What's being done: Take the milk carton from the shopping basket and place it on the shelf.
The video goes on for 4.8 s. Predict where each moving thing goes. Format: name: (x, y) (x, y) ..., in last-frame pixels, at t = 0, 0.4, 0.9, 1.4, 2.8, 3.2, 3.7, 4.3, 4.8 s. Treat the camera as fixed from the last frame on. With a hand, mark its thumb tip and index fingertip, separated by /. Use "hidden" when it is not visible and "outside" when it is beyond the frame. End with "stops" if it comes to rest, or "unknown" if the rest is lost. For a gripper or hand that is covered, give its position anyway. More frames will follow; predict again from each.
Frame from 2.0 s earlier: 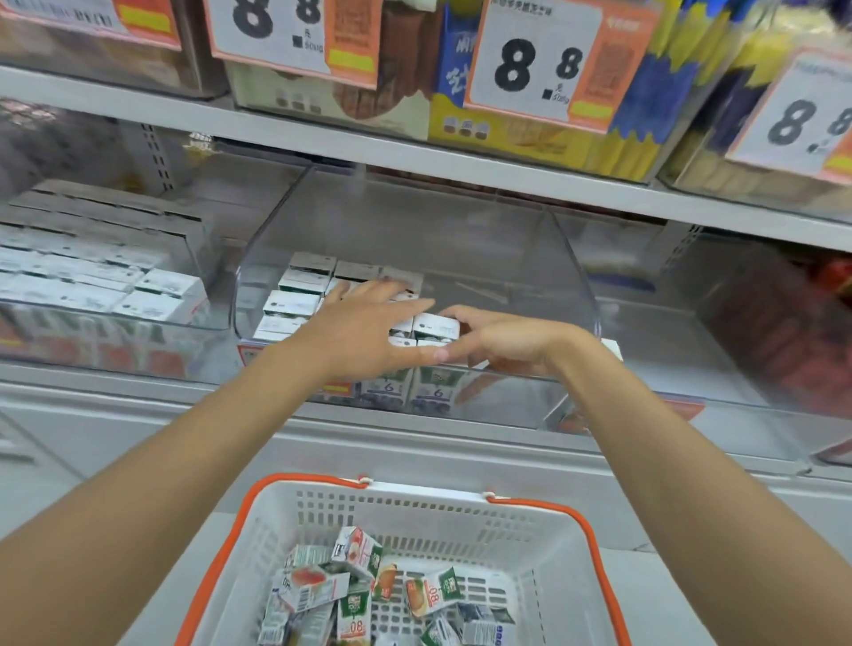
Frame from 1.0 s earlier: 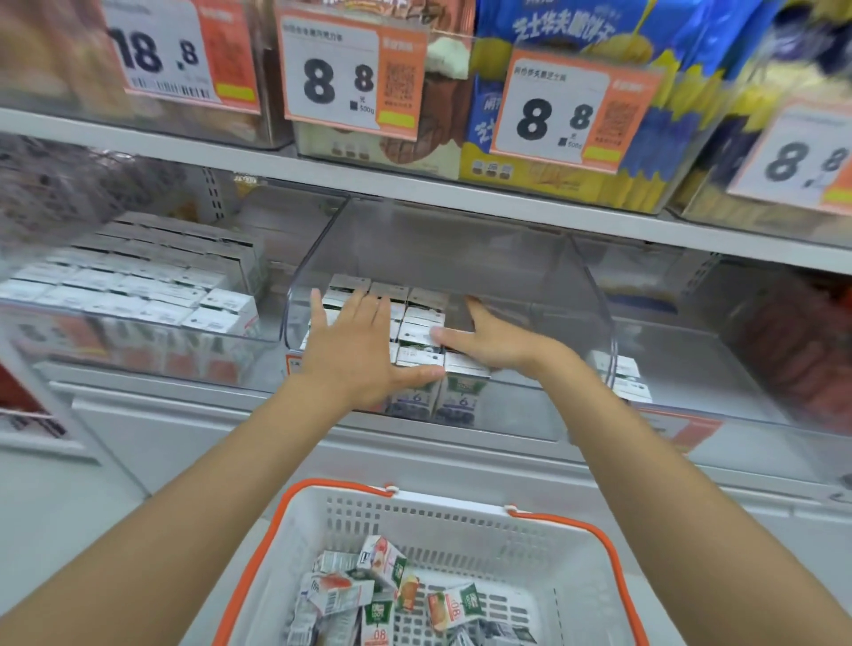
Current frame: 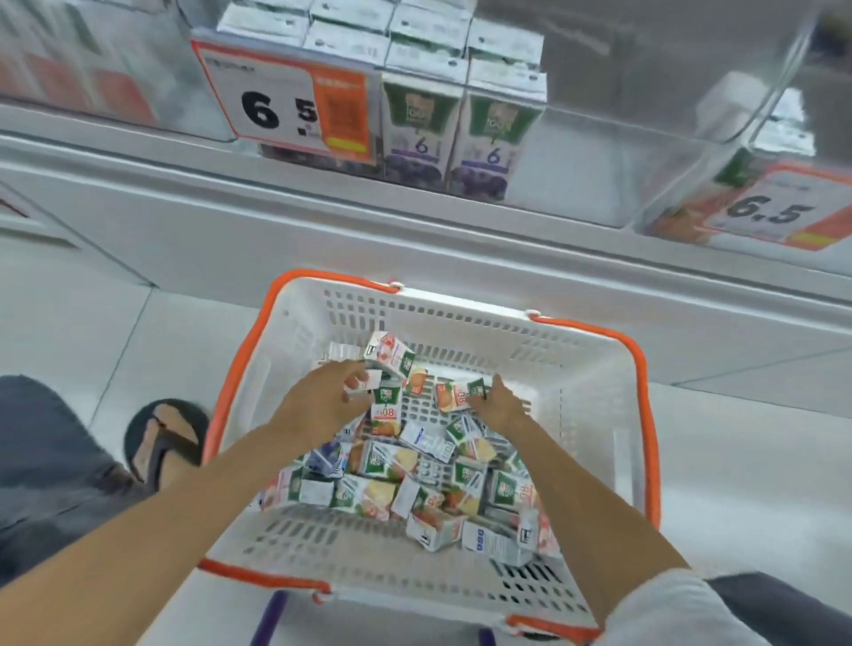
orange-print drink carton: (459, 394) (447, 396) (448, 404) (397, 444) outside (781, 52) (791, 50) stops
yellow fruit drink carton: (466, 487) (466, 487) (466, 487) (467, 486) outside (775, 24) (798, 17) stops
left hand: (373, 396)/(369, 382) (390, 404)/(387, 388) (402, 409)/(397, 377) (405, 448)/(397, 421) outside (838, 166)/outside (815, 164)/outside (412, 379)/(399, 365) (374, 419)/(374, 412)
right hand: (464, 398)/(494, 377) (454, 403)/(468, 369) (453, 412)/(460, 374) (457, 497)/(464, 452) outside (756, 52)/(727, 47) (760, 69)/outside (511, 417)/(508, 400) (460, 460)/(475, 418)

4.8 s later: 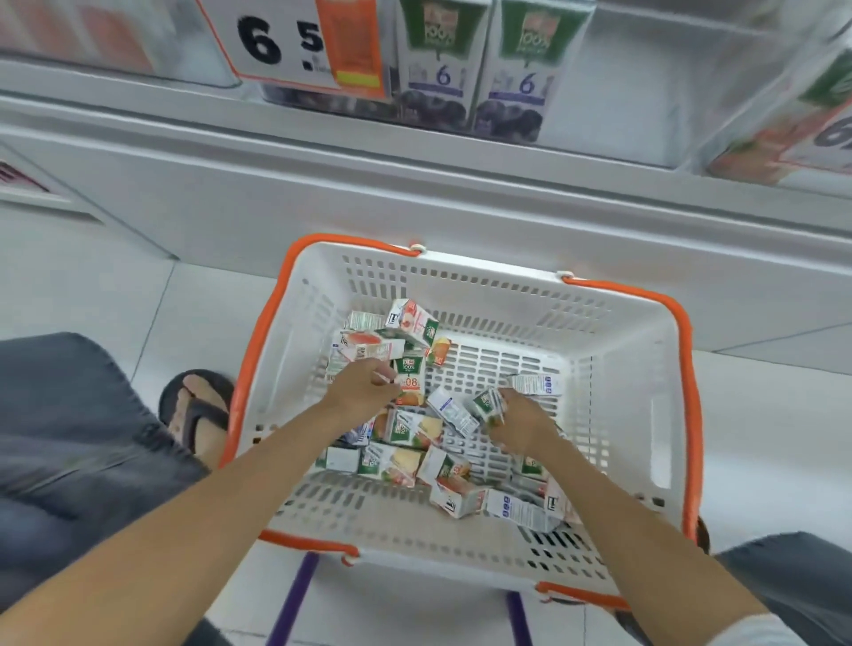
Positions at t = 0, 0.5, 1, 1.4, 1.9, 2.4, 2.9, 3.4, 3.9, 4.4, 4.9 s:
yellow fruit drink carton: (489, 406) (385, 394) (380, 398) (387, 404) (396, 417) (450, 342) outside outside outside stops
orange-print drink carton: (455, 497) (455, 497) (455, 497) (473, 465) (492, 431) (480, 366) outside outside outside stops
left hand: (397, 388)/(396, 381) (399, 404)/(393, 385) (396, 407)/(379, 381) (404, 423)/(387, 387) (410, 432)/(386, 400) (490, 373)/(464, 339) outside outside (817, 128)/outside (817, 126)/outside (747, 180)/(755, 102)
right hand: (485, 429)/(500, 387) (443, 453)/(428, 412) (454, 416)/(451, 413) (492, 451)/(485, 401) (484, 448)/(483, 413) (491, 368)/(483, 321) outside outside outside outside outside

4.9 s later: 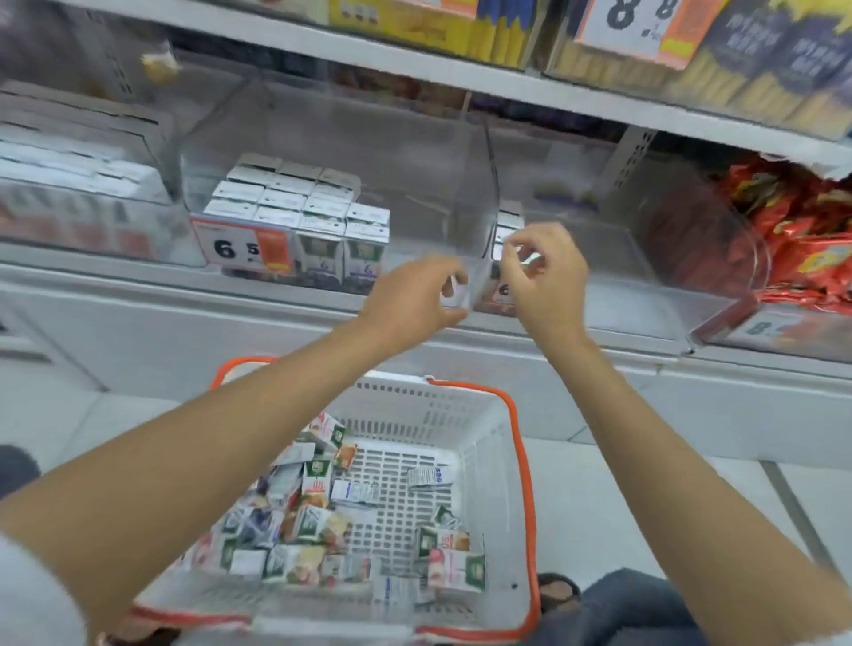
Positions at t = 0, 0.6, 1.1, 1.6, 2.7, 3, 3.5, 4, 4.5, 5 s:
purple grape drink carton: (430, 476) (423, 484) (306, 476) (307, 426) (421, 143) (374, 184) stops
purple grape drink carton: (355, 493) (355, 493) (350, 493) (342, 420) (421, 164) (375, 202) stops
yellow fruit drink carton: (319, 525) (319, 525) (319, 525) (319, 525) (319, 525) (319, 525) (319, 525) (319, 525) (316, 530) (313, 471)
left hand: (466, 312)/(462, 281) (296, 483)/(295, 469) (306, 496)/(304, 474) (318, 431)/(311, 416) (342, 242)/(345, 179) (337, 241)/(344, 187) (345, 247)/(339, 166) (291, 437)/(296, 412) (256, 507)/(271, 469) (316, 478)/(314, 479)
right hand: (511, 248)/(505, 250) (440, 491)/(421, 468) (359, 516)/(358, 481) (354, 435)/(351, 423) (399, 172)/(437, 133) (362, 198)/(374, 181) (380, 192)/(384, 167) (379, 446)/(375, 443) (331, 543)/(342, 531) (326, 472)/(326, 481)

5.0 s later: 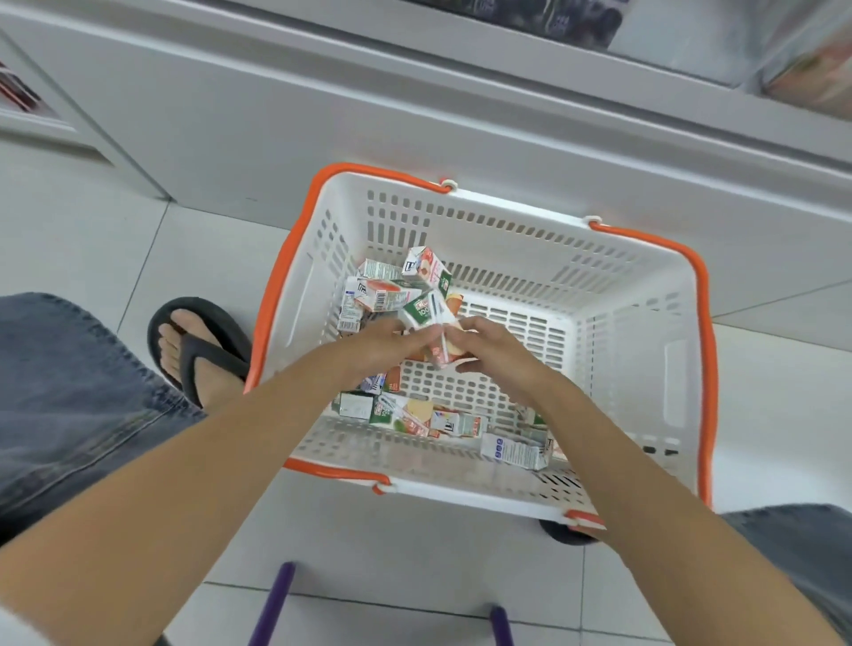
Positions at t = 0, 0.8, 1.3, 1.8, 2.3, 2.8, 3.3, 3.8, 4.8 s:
yellow fruit drink carton: (434, 324) (386, 307) (693, 173) outside outside outside outside hidden hidden
orange-print drink carton: (435, 327) (461, 321) (747, 223) outside outside outside outside hidden hidden
pink peach drink carton: (582, 445) (582, 445) (582, 445) (582, 445) (582, 445) (582, 445) (582, 445) (514, 374) (436, 372)
purple grape drink carton: (513, 450) (513, 450) (513, 450) (513, 450) (513, 450) (513, 450) (513, 450) (513, 450) (496, 443)
left hand: (440, 333)/(430, 332) (409, 299)/(393, 288) (744, 282)/(712, 214) outside outside outside (502, 332)/(488, 304) (540, 388)/(518, 359) (440, 380)/(422, 352)
right hand: (448, 327)/(443, 336) (465, 330)/(458, 319) (724, 262)/(698, 154) outside outside outside (566, 428)/(553, 387) (545, 344)/(523, 349) (492, 426)/(483, 396)

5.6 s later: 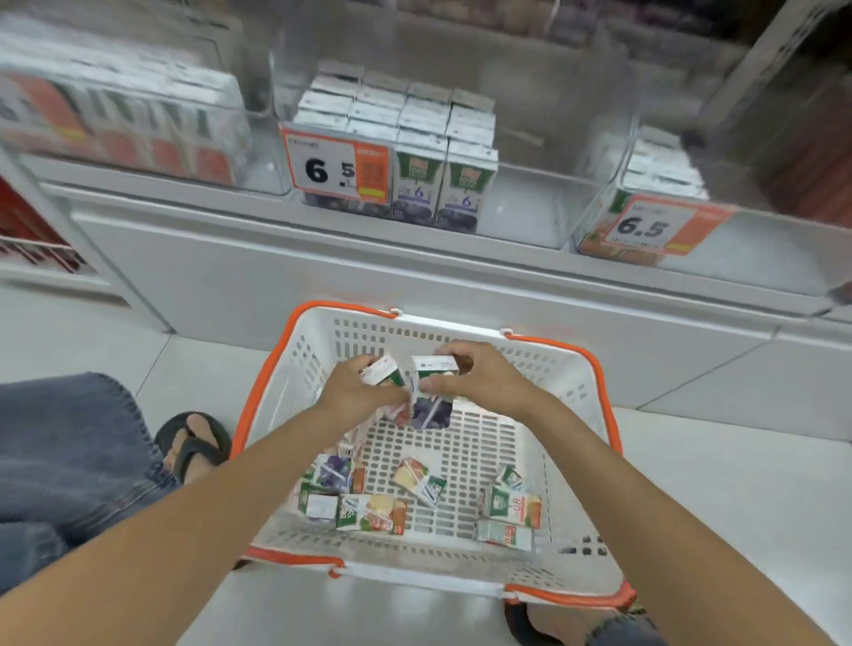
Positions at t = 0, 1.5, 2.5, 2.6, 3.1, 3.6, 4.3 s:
pink peach drink carton: (386, 384) (296, 97) (215, 143) stops
purple grape drink carton: (431, 390) (505, 199) stops
pink peach drink carton: (359, 416) (359, 416) (359, 416) (359, 416) (357, 414) (349, 420) (328, 384)
pink peach drink carton: (382, 383) (382, 383) (382, 383) (382, 383) (382, 383) (378, 378) (395, 364)
left hand: (405, 399)/(394, 372) (312, 140)/(282, 74) (178, 139)/(136, 96) (203, 173)/(170, 147) (320, 394)/(316, 380) (363, 415)/(361, 411) (343, 361)/(334, 372)
right hand: (419, 390)/(428, 377) (284, 68)/(291, 75) (171, 69)/(175, 16) (200, 106)/(186, 72) (368, 419)/(382, 424) (371, 403)/(368, 387) (386, 364)/(390, 336)

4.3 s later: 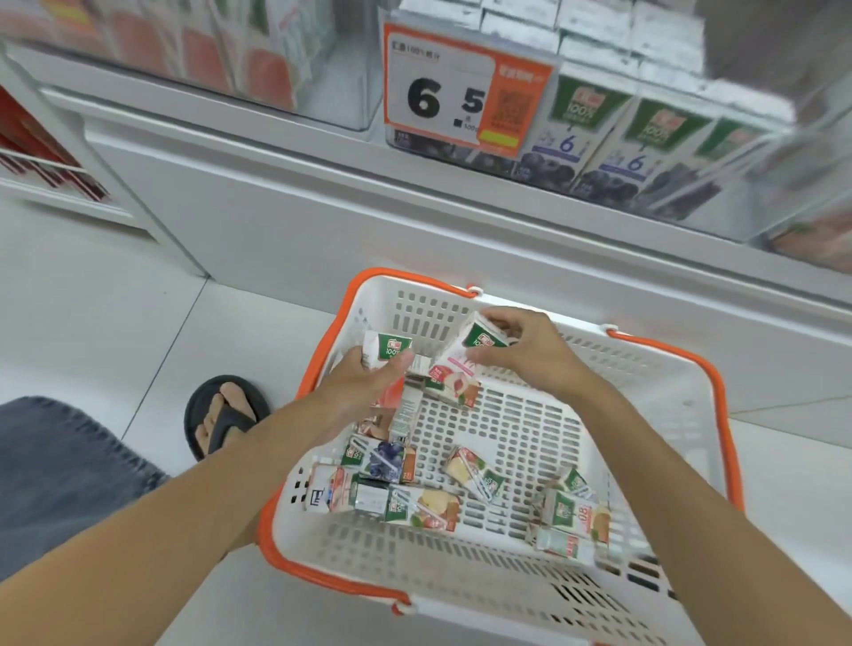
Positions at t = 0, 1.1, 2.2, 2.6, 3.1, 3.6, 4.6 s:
pink peach drink carton: (387, 368) outside outside outside outside hidden hidden
pink peach drink carton: (467, 350) outside outside outside outside hidden hidden
yellow fruit drink carton: (475, 474) (475, 474) (475, 474) (475, 474) (475, 474) (465, 446) (472, 372)
yellow fruit drink carton: (423, 507) (423, 507) (423, 507) (423, 507) (423, 507) (423, 507) (551, 390)
left hand: (416, 353)/(395, 354) outside outside outside (376, 419)/(377, 402) (463, 427)/(432, 410) (479, 386)/(460, 355)
right hand: (465, 358)/(469, 321) outside outside outside (472, 453)/(472, 422) (461, 473)/(461, 419) (554, 410)/(541, 394)

